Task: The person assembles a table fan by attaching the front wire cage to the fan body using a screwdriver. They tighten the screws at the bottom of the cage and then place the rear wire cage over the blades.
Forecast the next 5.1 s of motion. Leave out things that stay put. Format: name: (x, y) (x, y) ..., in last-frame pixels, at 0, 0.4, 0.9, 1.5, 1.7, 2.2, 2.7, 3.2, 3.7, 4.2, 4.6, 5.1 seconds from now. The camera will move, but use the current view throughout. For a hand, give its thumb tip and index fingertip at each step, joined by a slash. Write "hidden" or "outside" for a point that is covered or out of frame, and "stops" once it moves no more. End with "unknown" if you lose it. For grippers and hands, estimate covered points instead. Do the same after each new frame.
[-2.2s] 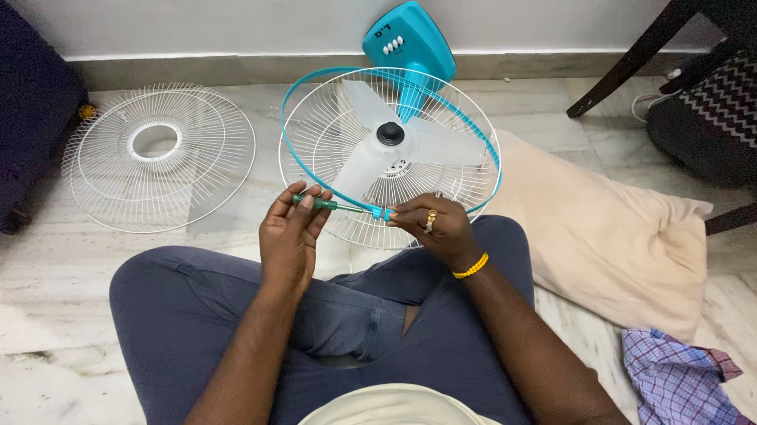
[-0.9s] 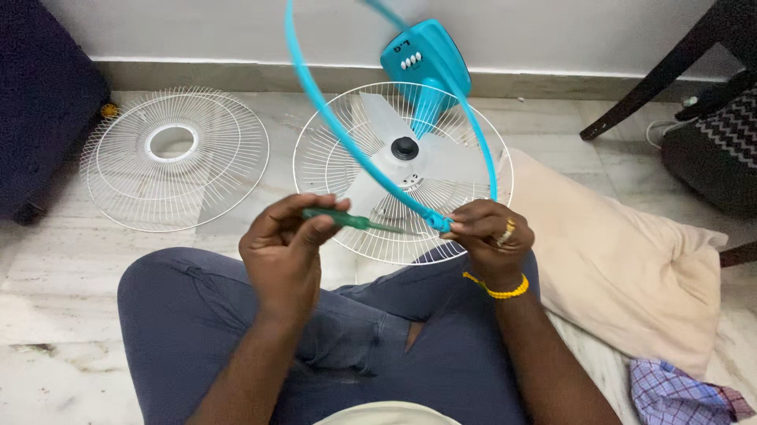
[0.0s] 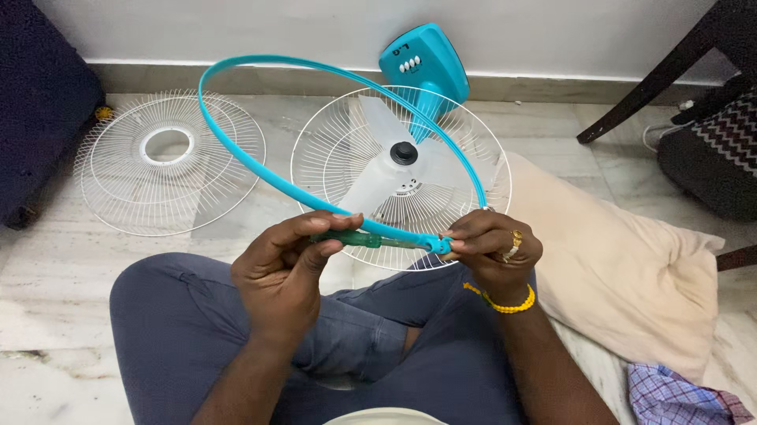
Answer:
turquoise plastic rim ring: (343, 151) (343, 155) (337, 145) (314, 130) (313, 127) (312, 126) (322, 141) (344, 142) (356, 154) (367, 156) (363, 152) (373, 114)
green-handled screwdriver: (369, 240) (365, 239) (371, 242) (385, 247) (387, 247) (389, 248) (353, 223) (318, 204) (312, 214) (312, 216) (309, 217) (317, 215)
left hand: (332, 245)/(327, 224) (327, 240)/(321, 217) (333, 247)/(326, 222) (347, 254)/(343, 241) (348, 257)/(344, 241) (347, 254)/(346, 238) (324, 224)/(317, 190) (293, 194)/(280, 170) (290, 202)/(280, 180) (290, 203)/(281, 185) (285, 205)/(276, 189) (292, 209)/(286, 184)
right hand: (446, 250)/(457, 245) (443, 250)/(453, 246) (448, 256)/(457, 249) (459, 261)/(470, 250) (457, 261)/(470, 250) (456, 261)/(468, 252) (433, 243)/(441, 235) (402, 218)/(404, 210) (384, 237)/(385, 230) (386, 237)/(386, 231) (384, 237)/(384, 232) (391, 231)/(390, 225)

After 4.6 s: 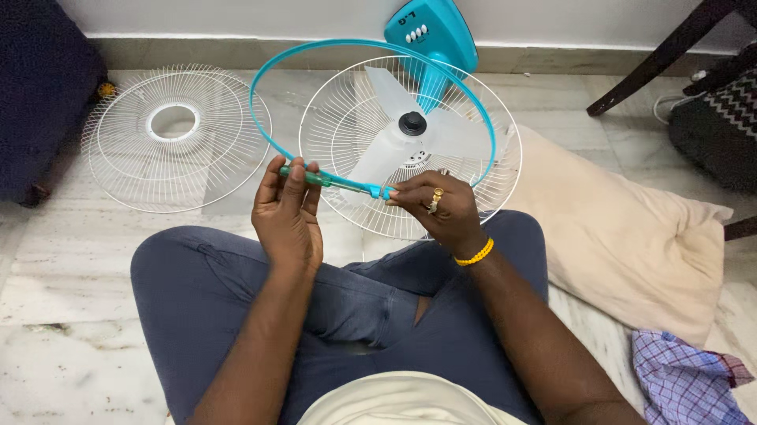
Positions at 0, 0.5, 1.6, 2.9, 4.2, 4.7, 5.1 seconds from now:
turquoise plastic rim ring: (373, 118) (382, 79) (420, 125) (404, 146) (407, 153) stops
green-handled screwdriver: (322, 179) (329, 177) (278, 160) (275, 207) stops
left hand: (296, 172)/(286, 157) (303, 175)/(296, 152) (249, 158)/(250, 145) (282, 122)/(296, 136) (307, 124)/(309, 117) (308, 126)/(307, 118) (304, 132)/(304, 122)
right hand: (394, 203)/(393, 197) (400, 197)/(399, 190) (407, 189)/(409, 184) (414, 242)/(415, 234) (506, 112)/(499, 108) (505, 117)/(501, 110) (511, 135)/(508, 132)

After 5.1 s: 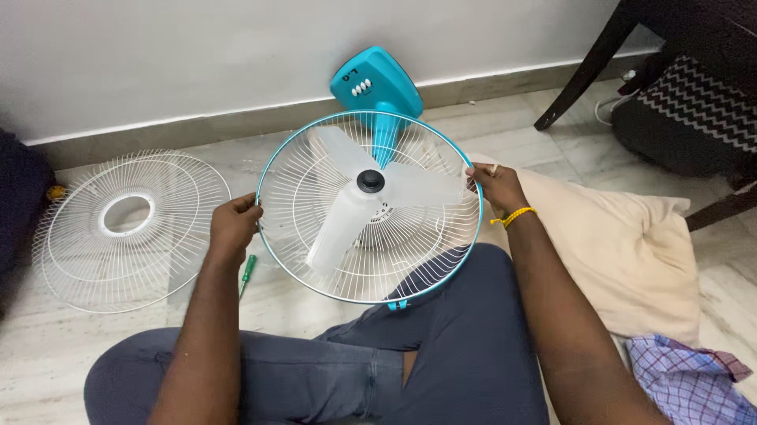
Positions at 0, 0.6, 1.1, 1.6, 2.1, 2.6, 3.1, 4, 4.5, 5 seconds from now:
turquoise plastic rim ring: (369, 208) (366, 208) (355, 205) (359, 209) (363, 216) (363, 216) (361, 218) (358, 224) stops
turquoise table fan with white blades: (370, 182) (367, 184) (356, 180) (357, 186) (357, 190) (360, 192) (358, 193) (357, 198) stops
left hand: (262, 208)/(261, 196) (264, 227)/(261, 216) (251, 229)/(250, 216) (258, 252)/(249, 239) (321, 301)/(327, 299) (325, 301)/(329, 303) (328, 305)/(325, 302) (355, 315)/(348, 310) (361, 318)/(352, 312) (360, 316)/(355, 312)
right hand: (470, 173)/(467, 169) (472, 188)/(472, 184) (463, 189)/(466, 185) (466, 202)/(460, 199) (465, 230)/(459, 214) (463, 234)/(459, 225) (452, 254)/(452, 236) (378, 327)/(371, 314) (372, 322)/(367, 317) (377, 318)/(369, 316)

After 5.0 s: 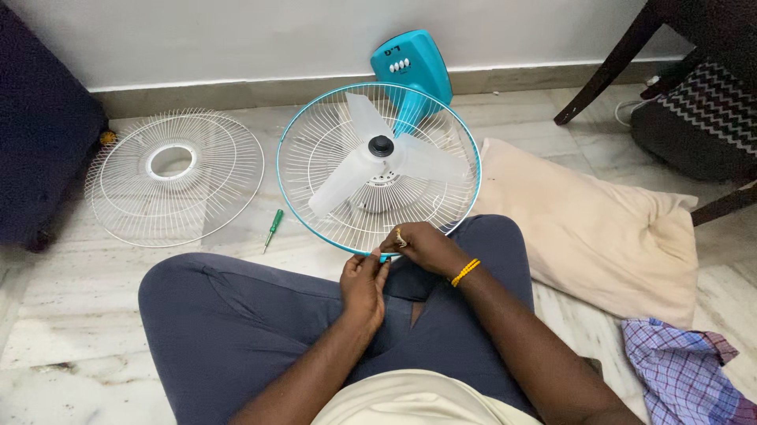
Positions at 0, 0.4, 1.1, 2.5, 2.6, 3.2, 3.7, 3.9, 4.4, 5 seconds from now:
left hand: (374, 252)/(370, 250) (368, 250)/(358, 252) (373, 250)/(361, 252) (285, 197)/(288, 202) (278, 182)/(283, 190) (277, 161)/(280, 171) (279, 174)/(277, 168) (284, 184)/(277, 174) (303, 217)/(285, 211) (310, 226)/(309, 229)
right hand: (389, 250)/(382, 249) (388, 260)/(380, 250) (473, 160)/(462, 163) (469, 158)/(470, 143) (469, 157)/(471, 142) (473, 155)/(474, 143) (471, 164)/(474, 146) (471, 172)/(471, 151) (473, 182)/(479, 164) (469, 199)/(480, 179)

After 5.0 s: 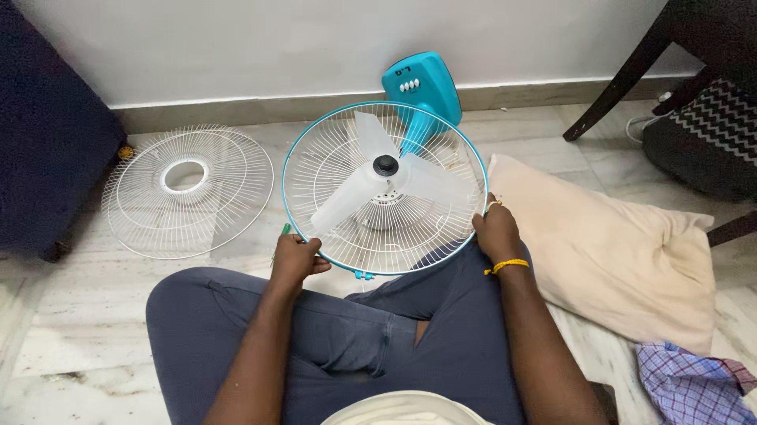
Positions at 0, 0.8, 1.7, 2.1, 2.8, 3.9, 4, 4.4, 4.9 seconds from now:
left hand: (317, 243)/(316, 245) (360, 269)/(349, 268) (369, 271)/(358, 267) (376, 274)/(360, 267) (393, 278)/(390, 276) (340, 259)/(349, 273) (340, 260)/(349, 270) (346, 261)/(346, 277) (258, 234)/(273, 239)
right hand: (476, 216)/(486, 196) (479, 217)/(495, 194) (478, 216)/(490, 199) (480, 217)/(495, 196) (478, 218)/(492, 198) (473, 218)/(485, 200) (473, 220)/(486, 202) (397, 279)/(396, 249) (375, 281)/(370, 273)

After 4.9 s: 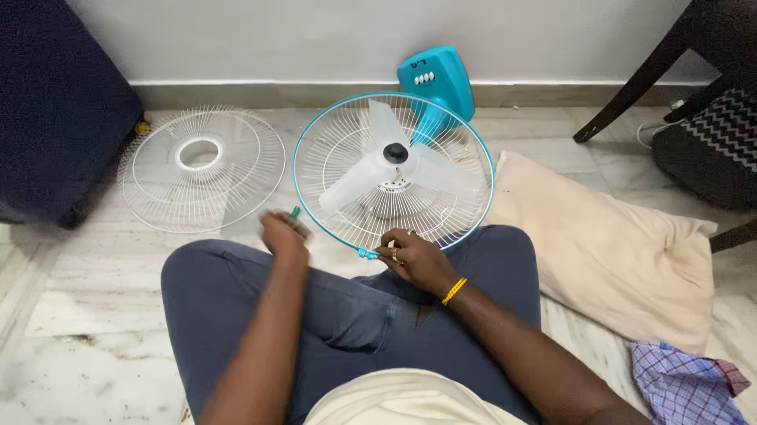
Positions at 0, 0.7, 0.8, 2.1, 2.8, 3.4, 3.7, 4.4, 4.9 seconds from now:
green-handled screwdriver: (291, 220) (296, 212) (285, 194) (325, 249) stops
left hand: (268, 211)/(282, 216) (290, 216)/(287, 213) (288, 202)/(280, 201) (325, 252)/(311, 239) (326, 243)/(303, 230) (323, 241)/(306, 231) (317, 240)/(308, 229) (316, 236)/(309, 225) (316, 234)/(305, 231)

